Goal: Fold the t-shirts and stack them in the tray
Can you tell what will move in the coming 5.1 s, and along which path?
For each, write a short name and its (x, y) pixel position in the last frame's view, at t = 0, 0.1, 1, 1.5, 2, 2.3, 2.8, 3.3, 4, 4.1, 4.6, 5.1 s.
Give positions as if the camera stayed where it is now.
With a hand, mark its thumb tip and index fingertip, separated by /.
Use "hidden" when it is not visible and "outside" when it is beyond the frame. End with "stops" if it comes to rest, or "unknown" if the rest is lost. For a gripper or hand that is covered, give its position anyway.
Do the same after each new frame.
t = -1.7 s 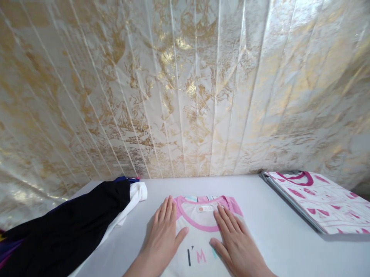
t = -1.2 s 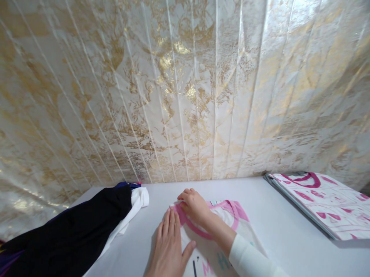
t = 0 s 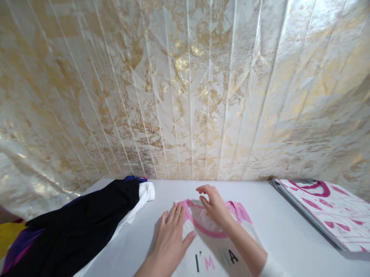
left hand: (191, 231)/(185, 208) (192, 232)/(185, 208) (189, 230)/(186, 208) (166, 250)/(163, 263) (168, 252)/(168, 272) (166, 254)/(167, 273) (166, 254)/(164, 270) (191, 254)/(189, 226) (253, 247)/(250, 224) (257, 244)/(250, 220) (254, 243)/(249, 222) (246, 239)/(242, 217)
right hand: (205, 197)/(198, 192) (231, 197)/(225, 193) (222, 233)/(224, 208) (222, 237)/(225, 213) (222, 234)/(226, 213) (225, 235)/(228, 213) (228, 251)/(230, 223) (265, 241)/(259, 224) (270, 257)/(255, 236) (274, 261)/(256, 237) (281, 273)/(266, 262) (266, 261)/(274, 275)

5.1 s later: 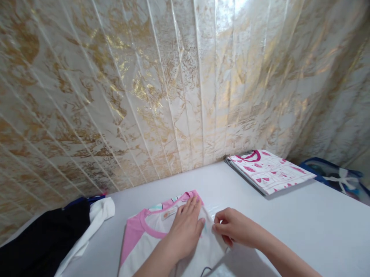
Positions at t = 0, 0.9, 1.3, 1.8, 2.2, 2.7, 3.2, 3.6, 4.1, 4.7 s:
left hand: (203, 219)/(201, 200) (173, 243)/(176, 216) (151, 259)/(148, 231) (147, 273)/(147, 240) outside outside outside outside outside outside/(134, 266)
right hand: (216, 230)/(222, 239) (205, 223)/(196, 212) (187, 238)/(189, 212) (169, 250)/(169, 221) (169, 250)/(170, 222) (167, 245)/(161, 226) (114, 274)/outside (124, 268)/outside (124, 255)/(110, 254) (129, 242)/(122, 231)

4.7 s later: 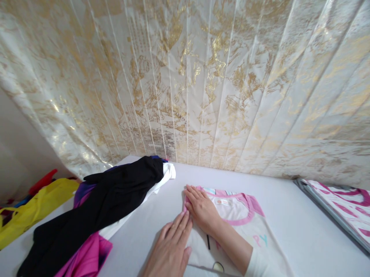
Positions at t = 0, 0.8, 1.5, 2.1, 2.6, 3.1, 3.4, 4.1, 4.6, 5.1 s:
left hand: (186, 245)/(196, 221) (208, 218)/(202, 195) (211, 214)/(203, 194) (209, 217)/(205, 198) (212, 223)/(211, 203) (167, 214)/(170, 213) (188, 220)/(186, 229) (179, 234)/(178, 241) (179, 231)/(178, 233) (182, 231)/(182, 236)
right hand: (189, 201)/(184, 191) (215, 215)/(212, 197) (257, 209)/(248, 193) (254, 214)/(250, 198) (216, 234)/(221, 210) (269, 232)/(266, 216) (267, 232)/(264, 223) (277, 243)/(268, 227) (278, 240)/(268, 227) (278, 241)/(268, 231)

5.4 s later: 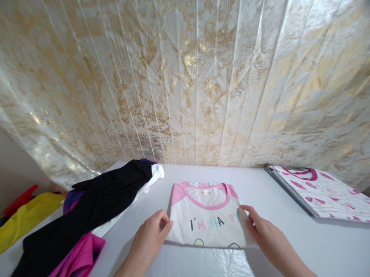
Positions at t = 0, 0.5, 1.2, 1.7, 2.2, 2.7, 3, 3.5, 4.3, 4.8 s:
left hand: (168, 222)/(166, 229) (164, 222)/(170, 221) (165, 220)/(168, 224) (196, 222)/(193, 203) (185, 220)/(183, 202) (191, 250)/(194, 220) (180, 243)/(180, 215) (168, 222)/(167, 228) (173, 208)/(171, 212) (172, 211)/(170, 198)
right hand: (246, 218)/(240, 211) (247, 217)/(241, 213) (240, 218)/(231, 207) (213, 218)/(217, 200) (220, 213)/(219, 198) (218, 214)/(220, 198) (221, 211)/(221, 195) (230, 210)/(228, 195) (252, 205)/(249, 207) (233, 201)/(233, 202)

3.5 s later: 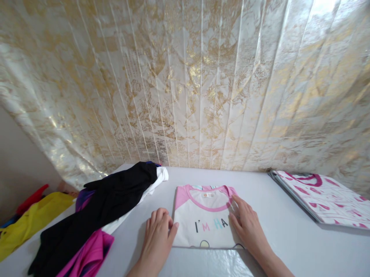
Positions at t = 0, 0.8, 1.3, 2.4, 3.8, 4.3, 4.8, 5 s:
white t-shirt with pink collar and lettering: (209, 215) (209, 215) (208, 216) (353, 186) (342, 193) (343, 197) (348, 194) (350, 193)
left hand: (173, 222)/(172, 228) (178, 208)/(175, 212) (177, 212)/(174, 199) (323, 183)/(311, 164) (321, 208)/(310, 192) (329, 215)/(307, 199) unknown
right hand: (233, 213)/(231, 198) (255, 208)/(252, 211) (236, 204)/(236, 205) outside/(365, 166) unknown

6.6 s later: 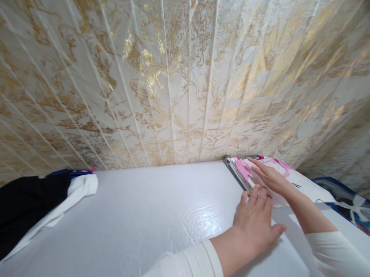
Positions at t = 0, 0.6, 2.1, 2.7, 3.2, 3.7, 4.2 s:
bunch of black and white clothes: (34, 208) (34, 208) outside outside outside outside outside
light blue t-shirt: hidden hidden (35, 208) (63, 219) (165, 202) (162, 206) (138, 235)
left hand: (287, 224)/(274, 196) (269, 247)/(257, 213) outside outside outside (126, 201)/(133, 195) (103, 227)/(103, 228)
right hand: (250, 168)/(244, 161) (239, 174)/(235, 167) (73, 231)/(53, 219) (126, 207)/(119, 201) (204, 199)/(196, 191) (199, 204)/(192, 188) (196, 199)/(198, 196)

